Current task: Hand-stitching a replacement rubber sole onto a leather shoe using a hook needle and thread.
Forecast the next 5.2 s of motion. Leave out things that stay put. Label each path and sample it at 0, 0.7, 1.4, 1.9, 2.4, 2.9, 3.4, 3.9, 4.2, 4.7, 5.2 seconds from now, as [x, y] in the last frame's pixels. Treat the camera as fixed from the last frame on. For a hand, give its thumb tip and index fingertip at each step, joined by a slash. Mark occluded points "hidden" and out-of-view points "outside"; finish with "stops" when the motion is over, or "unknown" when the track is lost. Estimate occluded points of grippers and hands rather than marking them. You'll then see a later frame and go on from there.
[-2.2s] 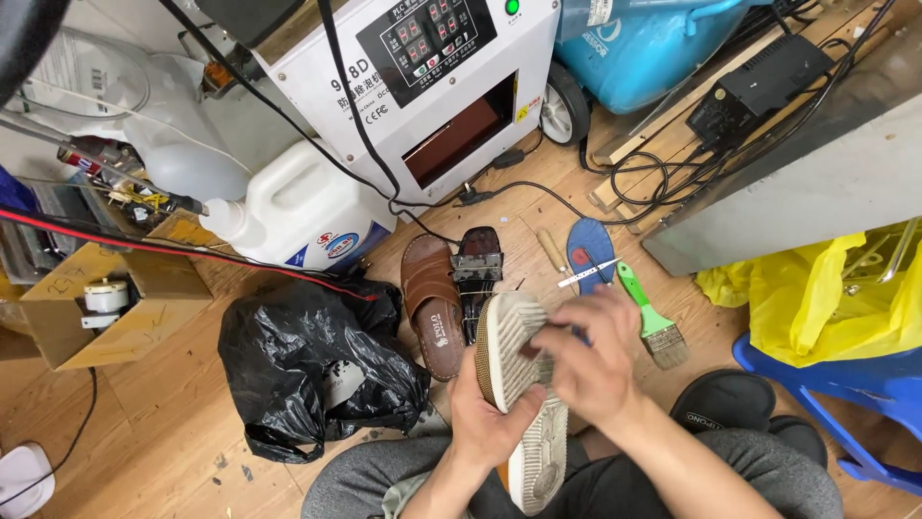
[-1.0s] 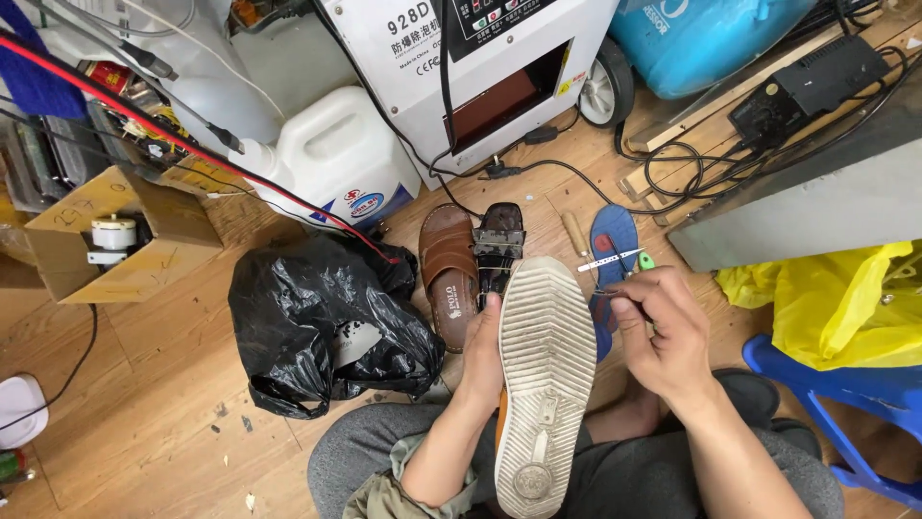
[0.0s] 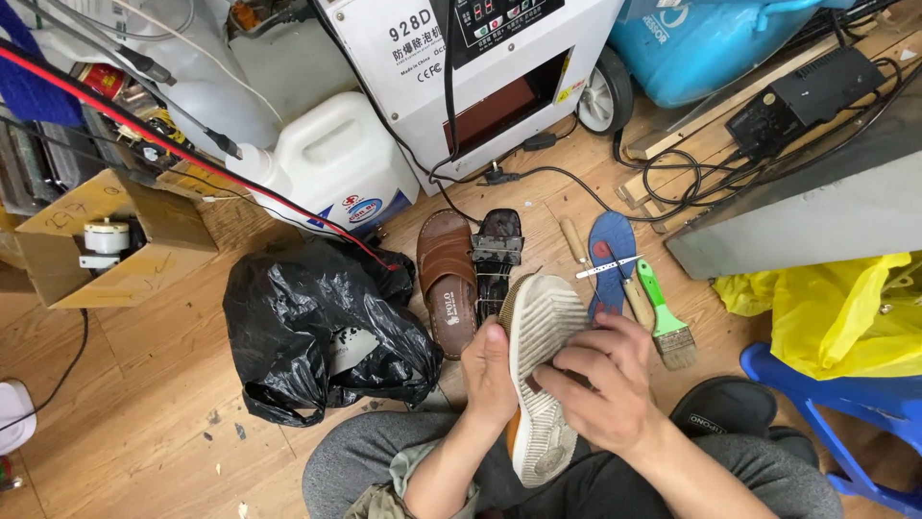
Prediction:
small piece of brown sandpaper: [534, 382] [538, 381] [535, 392] [569, 356] [548, 389] [569, 359] [585, 345] [563, 368] [557, 378] [543, 394] [574, 358]
left hand: [493, 331]/[506, 359] [500, 331]/[506, 362] [503, 338]/[511, 366] [497, 337]/[503, 368] [509, 341]/[515, 367] [502, 336]/[508, 368] [488, 338]/[493, 372] [506, 338]/[510, 371] [514, 340]/[521, 371] [519, 335]/[524, 366] [491, 338]/[497, 369]
right hand: [551, 379]/[537, 373] [559, 381]/[541, 373] [541, 385]/[537, 386] [584, 354]/[567, 351] [551, 384]/[547, 378] [567, 360]/[568, 353] [598, 354]/[583, 338] [574, 367]/[560, 363] [569, 377]/[556, 373] [546, 385]/[543, 384] [607, 356]/[572, 351]

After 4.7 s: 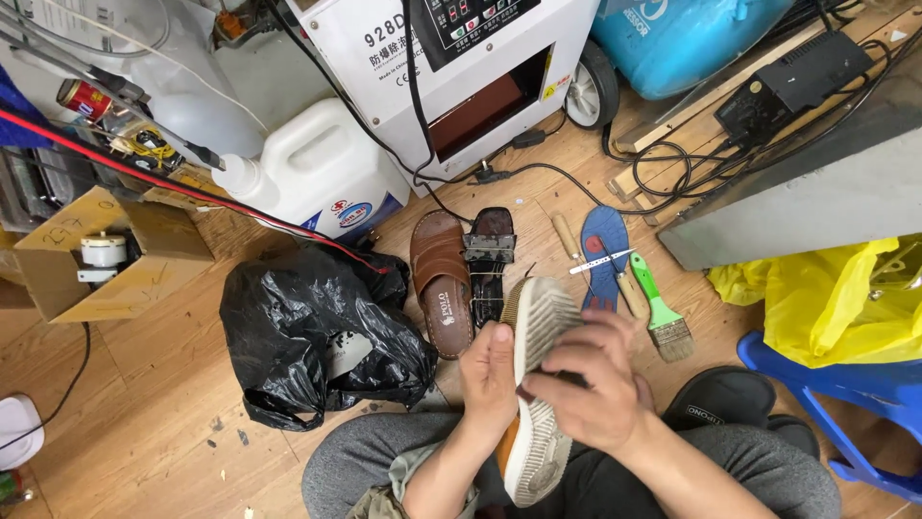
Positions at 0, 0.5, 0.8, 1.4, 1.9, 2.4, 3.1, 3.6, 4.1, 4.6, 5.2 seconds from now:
tan shoe with white ribbed sole: [536, 389] [531, 382] [535, 388] [536, 385] [536, 390] [530, 386] [526, 383] [518, 373] [521, 368] [520, 371] [527, 371]
small piece of brown sandpaper: [526, 391] [553, 355] [547, 360] [590, 316] [616, 342] [566, 330] [545, 328] [540, 333] [503, 370] [521, 357] [499, 372]
left hand: [504, 333]/[511, 364] [475, 337]/[484, 367] [482, 337]/[492, 369] [477, 325]/[494, 358] [473, 321]/[505, 342] [471, 321]/[491, 357] [466, 323]/[483, 359] [456, 341]/[481, 362] [455, 336]/[477, 361] [450, 338]/[480, 360] [465, 334]/[481, 361]
right hand: [529, 382]/[526, 382] [585, 352]/[552, 348] [570, 360]/[543, 356] [586, 328]/[600, 296] [587, 355]/[593, 322] [580, 354]/[571, 320] [549, 356]/[547, 321] [543, 357]/[539, 328] [507, 400]/[507, 362] [526, 389]/[529, 352] [503, 408]/[502, 371]

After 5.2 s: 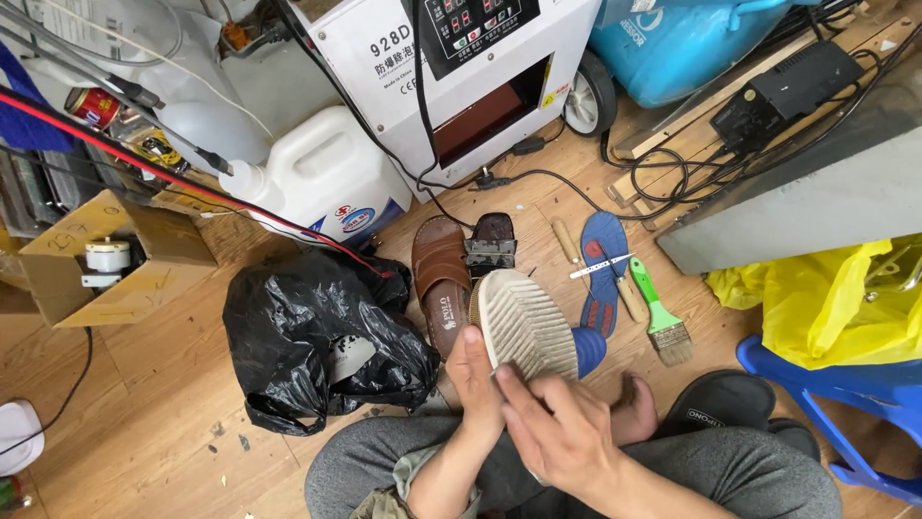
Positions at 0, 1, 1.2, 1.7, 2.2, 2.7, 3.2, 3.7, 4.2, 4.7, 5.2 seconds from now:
tan shoe with white ribbed sole: [530, 372] [534, 372] [535, 379] [535, 376] [538, 381] [538, 379] [546, 383] [546, 387] [545, 378] [532, 388] [529, 388]
small piece of brown sandpaper: [503, 372] [505, 371] [541, 334] [502, 374] [541, 328] [518, 354] [536, 331] [555, 322] [515, 351] [581, 326] [566, 353]
left hand: [468, 335]/[485, 363] [473, 332]/[488, 362] [475, 335]/[499, 360] [472, 329]/[487, 361] [481, 333]/[506, 358] [482, 330]/[501, 360] [497, 335]/[517, 359] [499, 337]/[519, 361] [494, 323]/[502, 355] [463, 321]/[493, 346] [464, 319]/[475, 359]
right hand: [507, 408]/[506, 371] [510, 407]/[509, 369] [544, 358]/[547, 327] [514, 406]/[507, 369] [539, 357]/[545, 324] [524, 385]/[524, 352] [534, 361]/[543, 327] [557, 350]/[563, 319] [530, 380]/[520, 346] [577, 341]/[578, 305] [573, 360]/[571, 348]

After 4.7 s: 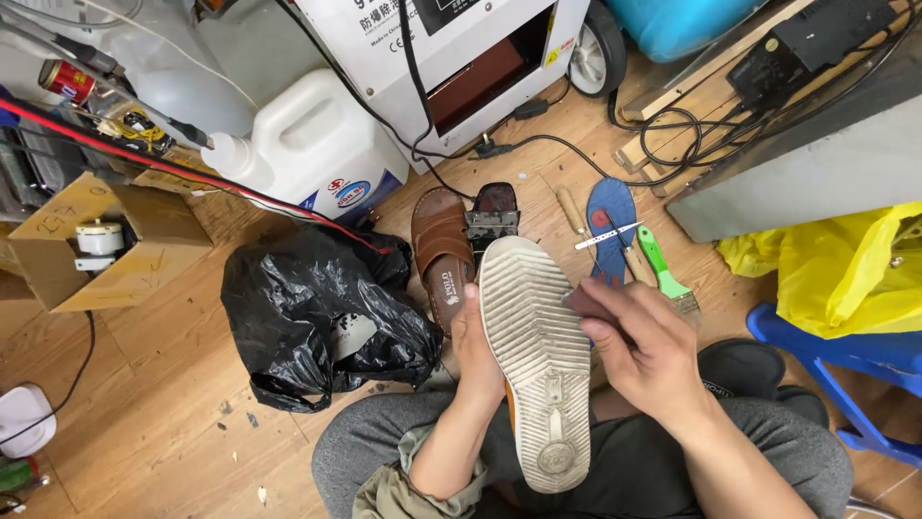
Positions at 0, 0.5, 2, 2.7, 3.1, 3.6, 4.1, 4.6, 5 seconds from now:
tan shoe with white ribbed sole: [536, 365] [533, 365] [536, 361] [524, 357] [520, 354] [518, 355] [529, 362] [528, 358] [526, 351]
small piece of brown sandpaper: [588, 303] [571, 331] [561, 347] [593, 320] [570, 329] [579, 325] [516, 375] [552, 330] [546, 341]
left hand: [464, 298]/[495, 322] [464, 296]/[477, 336] [465, 315]/[481, 347] [449, 302]/[483, 323] [443, 308]/[479, 322] [443, 297]/[466, 333] [467, 293]/[490, 323] [463, 300]/[498, 315] [463, 298]/[497, 318]
right hand: [584, 319]/[585, 280] [579, 339]/[577, 326] [589, 341]/[567, 346] [608, 303]/[606, 318] [583, 319]/[575, 329] [593, 312]/[587, 320] [535, 371]/[524, 363] [573, 323]/[558, 331] [563, 350]/[551, 343]

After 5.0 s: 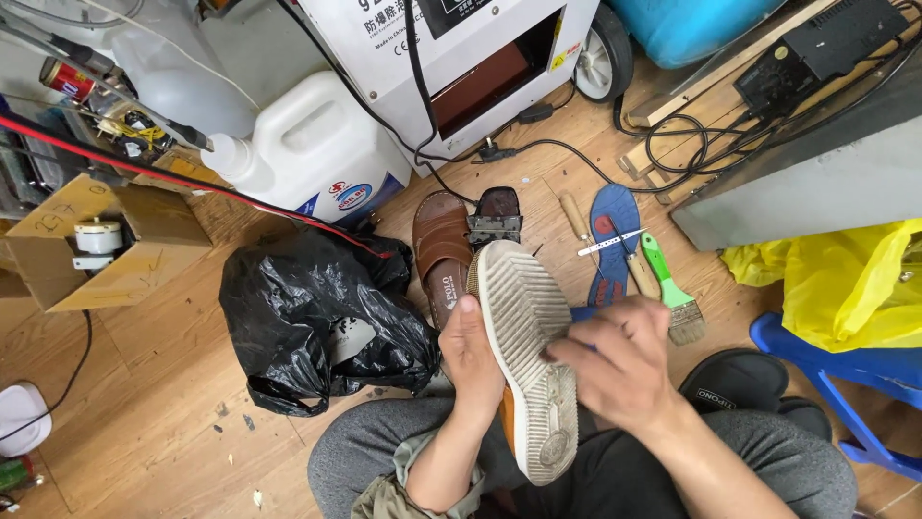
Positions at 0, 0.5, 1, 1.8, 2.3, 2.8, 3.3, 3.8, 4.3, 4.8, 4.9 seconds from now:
tan shoe with white ribbed sole: [527, 362] [527, 366] [530, 360] [530, 367] [533, 367] [531, 363] [522, 358] [510, 350] [517, 359] stops
small piece of brown sandpaper: [549, 355] [538, 357] [527, 376] [563, 332] [536, 361] [544, 353] [552, 335] [531, 367] [546, 337] [511, 381] [528, 355]
left hand: [464, 306]/[498, 327] [471, 311]/[492, 343] [475, 308]/[494, 340] [462, 308]/[497, 331] [470, 308]/[503, 334] [469, 307]/[501, 334] [457, 314]/[479, 345] [432, 322]/[460, 347] [446, 297]/[482, 309] [454, 301]/[495, 306] [453, 299]/[490, 304]
right hand: [566, 364]/[553, 356] [538, 358]/[542, 349] [524, 381]/[532, 367] [590, 330]/[569, 337] [555, 362]/[541, 360] [570, 362]/[548, 353] [549, 331]/[549, 329] [556, 359]/[539, 361] [569, 352]/[550, 336] [539, 398]/[516, 377] [554, 373]/[535, 353]

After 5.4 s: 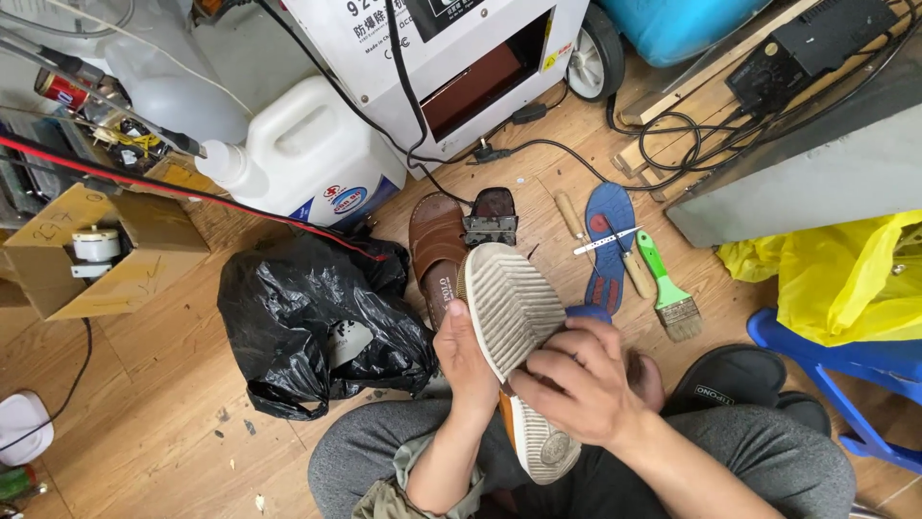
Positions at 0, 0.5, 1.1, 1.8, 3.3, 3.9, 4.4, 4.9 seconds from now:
tan shoe with white ribbed sole: [521, 360] [527, 364] [528, 364] [530, 363] [540, 366] [540, 367] [532, 365] [540, 367]
small piece of brown sandpaper: [509, 386] [553, 329] [550, 330] [535, 358] [548, 349] [550, 348] [549, 336] [526, 374]
left hand: [452, 308]/[484, 332] [459, 311]/[487, 339] [465, 311]/[498, 334] [462, 311]/[495, 336] [479, 309]/[509, 340] [478, 310]/[502, 341] [470, 312]/[492, 344] [479, 316]/[496, 349]
right hand: [520, 376]/[514, 378] [555, 324]/[558, 321] [576, 333]/[556, 331] [551, 364]/[541, 360] [575, 364]/[552, 351] [550, 350]/[554, 340] [547, 339]/[554, 328] [544, 369]/[533, 365]

